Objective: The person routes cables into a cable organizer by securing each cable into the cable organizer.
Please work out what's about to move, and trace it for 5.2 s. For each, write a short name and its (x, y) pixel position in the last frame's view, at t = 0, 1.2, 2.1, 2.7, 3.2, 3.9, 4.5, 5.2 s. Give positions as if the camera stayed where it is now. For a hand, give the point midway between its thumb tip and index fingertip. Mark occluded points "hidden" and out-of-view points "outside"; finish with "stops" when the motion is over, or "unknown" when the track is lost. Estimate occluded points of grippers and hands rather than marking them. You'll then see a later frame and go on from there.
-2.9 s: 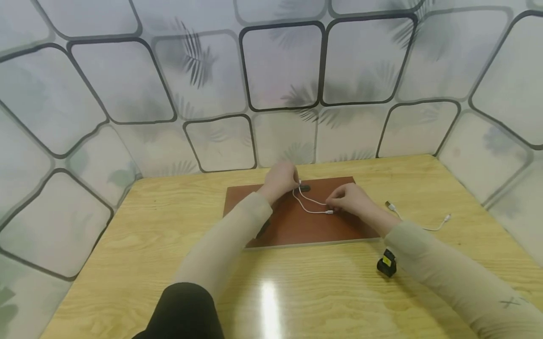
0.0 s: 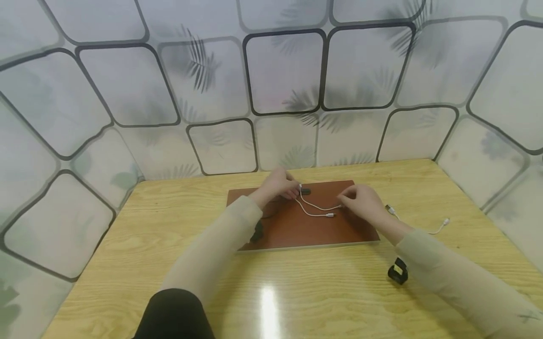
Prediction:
short white USB cable: (431, 234) (431, 234) (431, 234) (431, 234) (431, 234) (431, 234) (431, 234) (412, 230)
left hand: (299, 187) (332, 200) (353, 207) (361, 213) (368, 216) (379, 219) (383, 217) (391, 220)
right hand: (338, 198) (347, 211) (365, 216) (379, 217) (389, 219) (402, 221) (413, 220) (429, 221)

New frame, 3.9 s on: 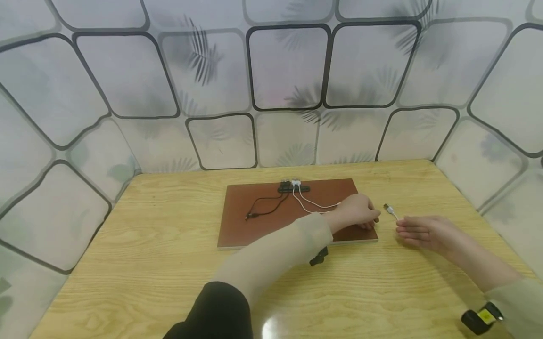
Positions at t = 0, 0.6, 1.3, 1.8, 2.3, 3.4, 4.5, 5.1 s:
short white USB cable: (395, 218) (395, 218) (417, 229) (421, 230) (422, 231) (419, 228) (410, 230) (404, 230)
left hand: (378, 218) (383, 216) (390, 219) (391, 224) (391, 223) (397, 219) (397, 213) (387, 211)
right hand: (401, 220) (412, 219) (428, 221) (436, 220) (432, 223) (419, 231) (410, 231) (406, 234)

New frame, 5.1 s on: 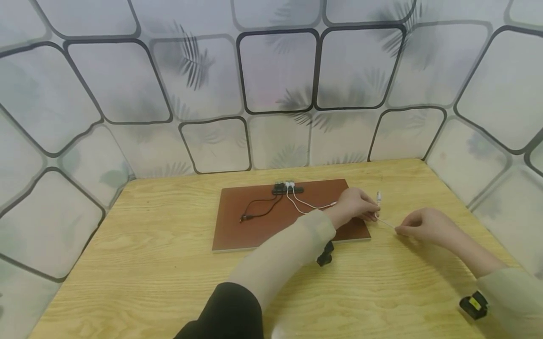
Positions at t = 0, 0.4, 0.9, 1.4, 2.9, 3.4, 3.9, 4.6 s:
short white USB cable: (389, 226) (386, 222) (381, 219) (375, 215) (353, 205) (347, 202) (341, 200) (335, 198)
left hand: (379, 210) (373, 208) (365, 205) (357, 200) (334, 192) (329, 189) (323, 188) (317, 186)
right hand: (398, 232) (397, 231) (390, 227) (387, 222) (365, 211) (359, 206) (353, 205) (347, 200)

